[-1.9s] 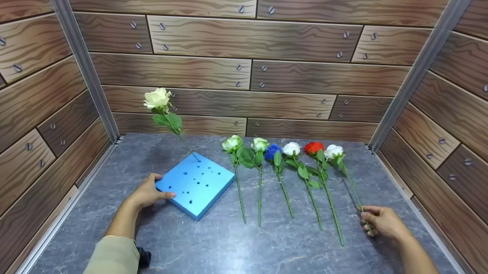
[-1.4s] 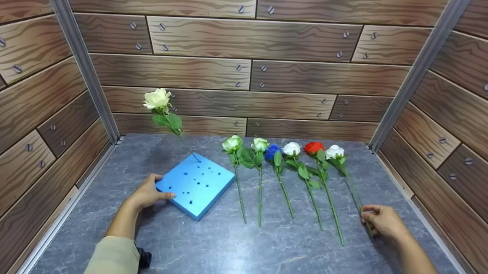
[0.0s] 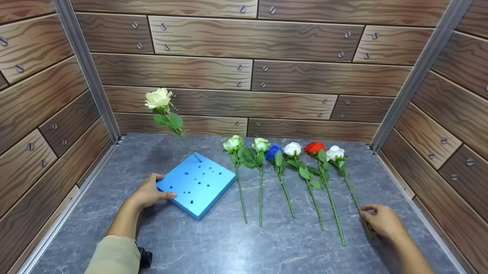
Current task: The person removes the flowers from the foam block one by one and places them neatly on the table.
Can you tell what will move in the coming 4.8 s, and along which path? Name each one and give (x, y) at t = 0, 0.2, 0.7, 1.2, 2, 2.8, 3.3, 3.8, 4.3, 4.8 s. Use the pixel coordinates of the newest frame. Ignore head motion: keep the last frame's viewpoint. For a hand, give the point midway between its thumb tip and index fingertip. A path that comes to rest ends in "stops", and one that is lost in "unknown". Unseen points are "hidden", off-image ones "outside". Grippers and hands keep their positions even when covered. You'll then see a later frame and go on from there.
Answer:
pale yellow rose: (172, 122) (172, 122) (172, 122) (172, 122) (172, 122) (172, 122) (172, 122) (173, 121) (196, 123) (204, 126)
right hand: (364, 212) (365, 206) (350, 194) (320, 185) (247, 165) (212, 160) (207, 159) (206, 160) (206, 160) (208, 157)

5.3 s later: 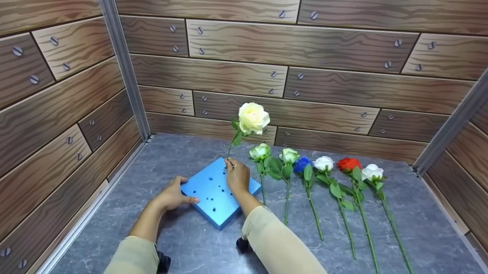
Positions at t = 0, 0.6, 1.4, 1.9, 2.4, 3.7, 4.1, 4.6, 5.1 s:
pale yellow rose: (239, 134) (250, 124) (254, 119) (253, 122) (256, 126) (285, 139) (294, 143) (306, 147) (321, 152)
right hand: (235, 162) (238, 161) (241, 159) (248, 165) (255, 171) (287, 185) (296, 189) (309, 194) (323, 199)

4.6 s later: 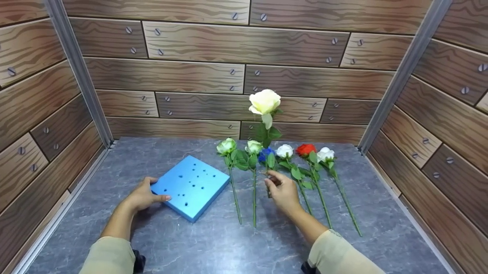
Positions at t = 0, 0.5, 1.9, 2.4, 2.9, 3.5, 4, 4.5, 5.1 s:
pale yellow rose: (265, 135) (279, 139) (318, 143) (330, 147) (346, 154) (359, 168) (358, 178) (357, 183) (358, 183)
right hand: (272, 178) (284, 181) (326, 184) (339, 188) (354, 194) (372, 204) (378, 210) (377, 213) (377, 214)

